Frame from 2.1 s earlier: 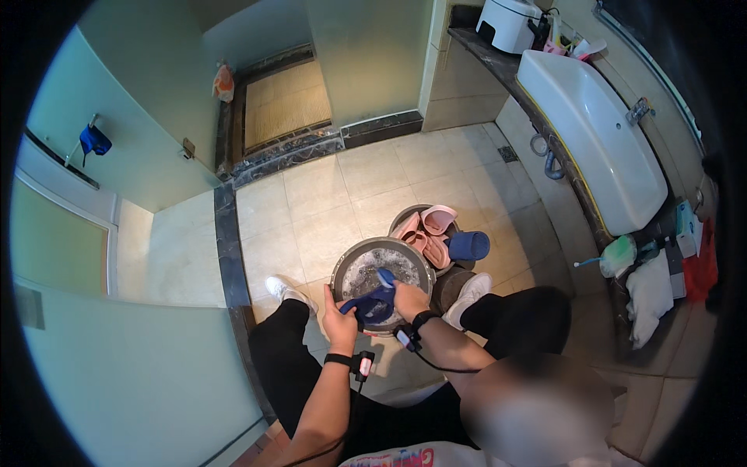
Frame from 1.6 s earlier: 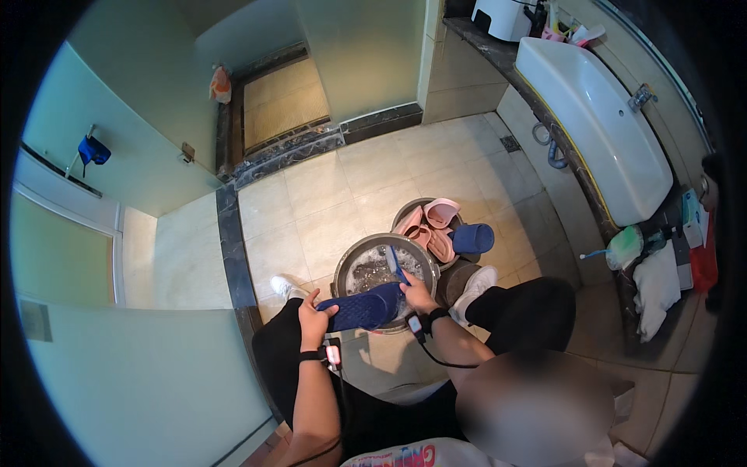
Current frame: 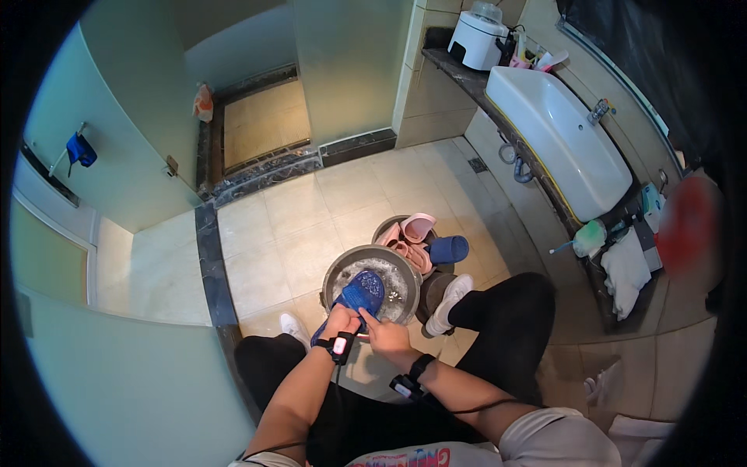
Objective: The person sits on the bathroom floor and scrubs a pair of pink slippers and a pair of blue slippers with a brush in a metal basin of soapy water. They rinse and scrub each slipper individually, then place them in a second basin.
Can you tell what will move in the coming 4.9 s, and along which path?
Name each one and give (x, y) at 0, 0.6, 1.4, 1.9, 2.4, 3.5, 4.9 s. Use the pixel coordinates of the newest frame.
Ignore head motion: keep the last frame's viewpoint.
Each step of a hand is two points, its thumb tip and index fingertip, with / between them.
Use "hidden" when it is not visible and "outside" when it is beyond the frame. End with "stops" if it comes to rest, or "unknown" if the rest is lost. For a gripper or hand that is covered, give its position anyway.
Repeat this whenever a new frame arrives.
blue slipper: (356, 299) (349, 299) (342, 291) (344, 289) (344, 294) (347, 294) (321, 271)
blue scrub brush: (357, 304) (382, 293) (378, 301) (360, 301) (377, 299) (381, 294) (388, 281)
left hand: (360, 312)/(363, 294) (334, 289)/(355, 286) (340, 289)/(346, 288) (337, 292)/(341, 295) (342, 287)/(344, 285) (353, 294)/(350, 287) (329, 283)/(334, 275)
right hand: (371, 328)/(363, 312) (388, 316)/(387, 301) (384, 312)/(384, 299) (364, 327)/(360, 306) (381, 319)/(378, 300) (386, 317)/(386, 297) (382, 295)/(390, 282)

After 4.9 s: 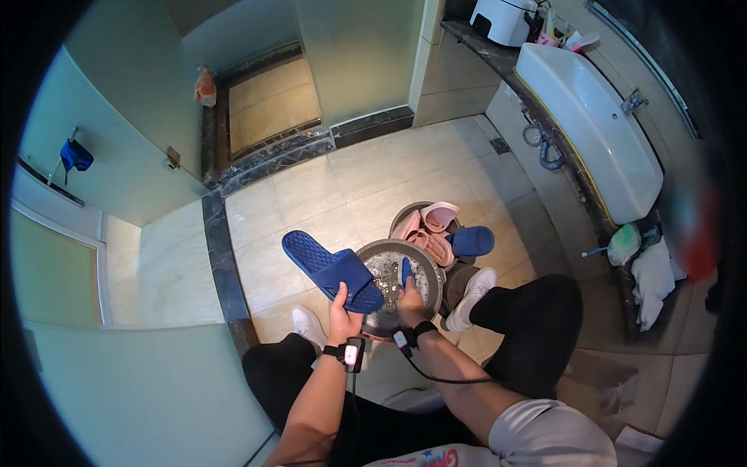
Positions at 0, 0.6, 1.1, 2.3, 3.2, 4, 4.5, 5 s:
blue slipper: (334, 271) (351, 272) (324, 274) (343, 274) (341, 267) (368, 294) (363, 292) (392, 275)
blue scrub brush: (406, 274) (384, 297) (370, 310) (380, 303) (383, 295) (371, 280) (397, 286) (435, 234)
left hand: (343, 284)/(348, 274) (359, 286)/(366, 280) (329, 285)/(337, 277) (347, 287)/(352, 280) (352, 282)/(348, 272) (355, 314)/(354, 303) (346, 313)/(348, 303) (378, 314)/(377, 287)
right hand: (400, 290)/(409, 276) (396, 312)/(389, 292) (390, 330)/(379, 312) (397, 318)/(385, 301) (408, 315)/(393, 297) (401, 301)/(381, 282) (401, 307)/(398, 291) (422, 248)/(424, 234)

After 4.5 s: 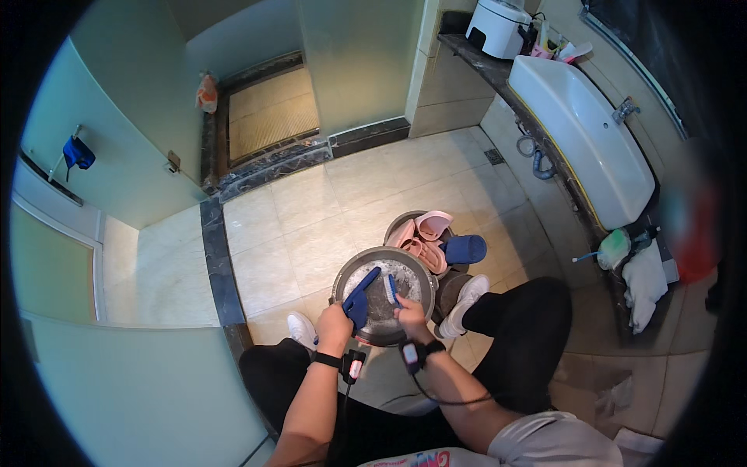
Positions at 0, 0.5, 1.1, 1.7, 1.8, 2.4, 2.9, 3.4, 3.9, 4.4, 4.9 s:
blue slipper: (358, 297) (387, 280) (378, 308) (386, 300) (381, 303) (390, 300) (374, 312) (373, 317) (382, 308) (366, 308) (365, 303)
blue scrub brush: (392, 292) (429, 240) (387, 282) (401, 284) (401, 286) (397, 280) (360, 308) (389, 287) (362, 305) (381, 299) (363, 320)
left hand: (342, 316)/(344, 306) (373, 317)/(372, 291) (365, 306)/(347, 286) (387, 312)/(382, 297) (376, 313)/(374, 303) (384, 307)/(378, 302) (352, 330)/(350, 322) (354, 335)/(349, 330) (347, 328)/(345, 321) (352, 312)/(356, 319) (348, 306)/(357, 327)
right hand: (395, 312)/(393, 297) (417, 254)/(419, 241) (389, 297)/(392, 280) (401, 292)/(402, 287) (404, 297)/(405, 291) (403, 301)/(399, 285) (375, 327)/(367, 313) (393, 300)/(386, 289) (373, 331)/(365, 315) (377, 318)/(379, 304) (360, 340)/(363, 323)

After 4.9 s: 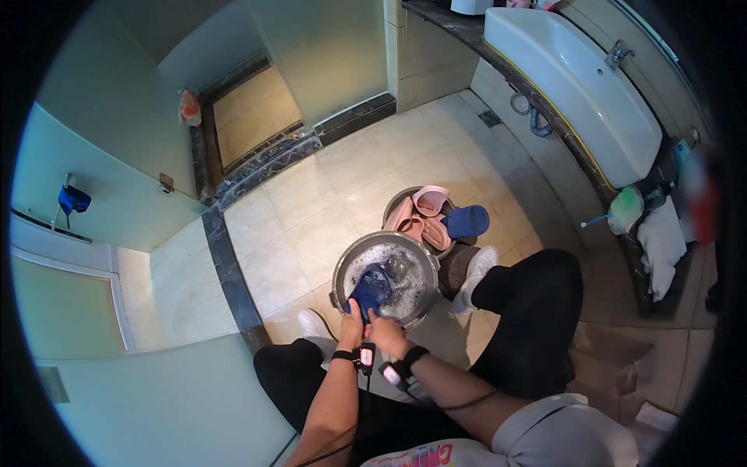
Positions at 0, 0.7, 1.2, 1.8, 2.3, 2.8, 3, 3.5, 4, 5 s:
blue scrub brush: (370, 308) (391, 274) (370, 304) (386, 275) (362, 309) (381, 283) (399, 273) (398, 285) (383, 290) (409, 253)
left hand: (352, 297)/(365, 316) (361, 299)/(375, 308) (352, 297)/(363, 300) (359, 299)/(370, 298) (351, 300)/(361, 303) (354, 297)/(371, 299) (374, 302)/(380, 306) (366, 302)/(372, 298) (357, 320)/(354, 309) (356, 305)/(364, 315)
right hand: (369, 329)/(371, 311) (394, 290)/(394, 275) (377, 321)/(372, 301) (388, 292)/(389, 279) (368, 328)/(364, 306) (386, 303)/(385, 284) (402, 288)/(407, 270) (407, 307)/(402, 286) (405, 312)/(391, 292) (391, 269)/(400, 254)

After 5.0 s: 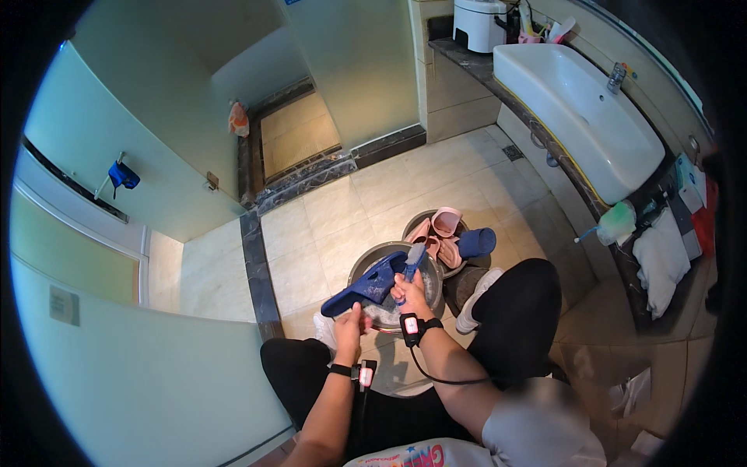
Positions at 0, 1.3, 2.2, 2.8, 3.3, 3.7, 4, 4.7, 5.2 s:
blue slipper: (366, 285) (331, 288) (336, 284) (337, 284) (352, 289) (337, 283) (346, 283) (341, 278) (348, 284)
blue scrub brush: (412, 265) (376, 283) (351, 283) (373, 282) (406, 271) (380, 281) (371, 268) (362, 283) (394, 271)
left hand: (359, 305)/(366, 316) (351, 292)/(349, 292) (345, 281)/(339, 287) (350, 283)/(337, 275) (343, 283)/(343, 287) (345, 280)/(341, 274) (347, 277)/(345, 275) (337, 277)/(337, 280) (346, 281)/(346, 279)
right hand: (395, 278)/(404, 266) (387, 305)/(388, 286) (368, 307)/(358, 289) (384, 304)/(383, 284) (401, 296)/(403, 277) (387, 306)/(383, 288) (377, 296)/(370, 278) (378, 305)/(371, 286) (398, 294)/(398, 274)

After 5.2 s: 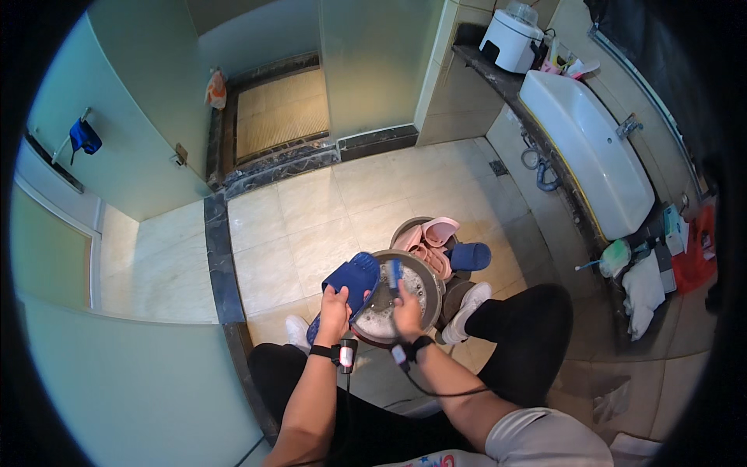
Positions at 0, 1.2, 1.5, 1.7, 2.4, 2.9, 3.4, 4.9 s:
blue slipper: (348, 290) (336, 291) (332, 294) (327, 286) (331, 281) (347, 284) (351, 278) (321, 261)
blue scrub brush: (396, 279) (400, 297) (390, 282) (375, 276) (391, 297) (386, 269) (390, 289) (408, 295)
left hand: (347, 287)/(345, 284) (346, 287)/(343, 292) (350, 288)/(339, 299) (357, 289)/(344, 298) (349, 287)/(339, 276) (355, 292)/(350, 276) (361, 299)/(354, 292) (334, 288)/(329, 278)
right hand: (398, 303)/(399, 282) (404, 316)/(401, 297) (391, 312)/(393, 292) (386, 305)/(379, 284) (395, 317)/(393, 300) (389, 292)/(393, 267) (382, 301)/(386, 290) (405, 318)/(404, 304)

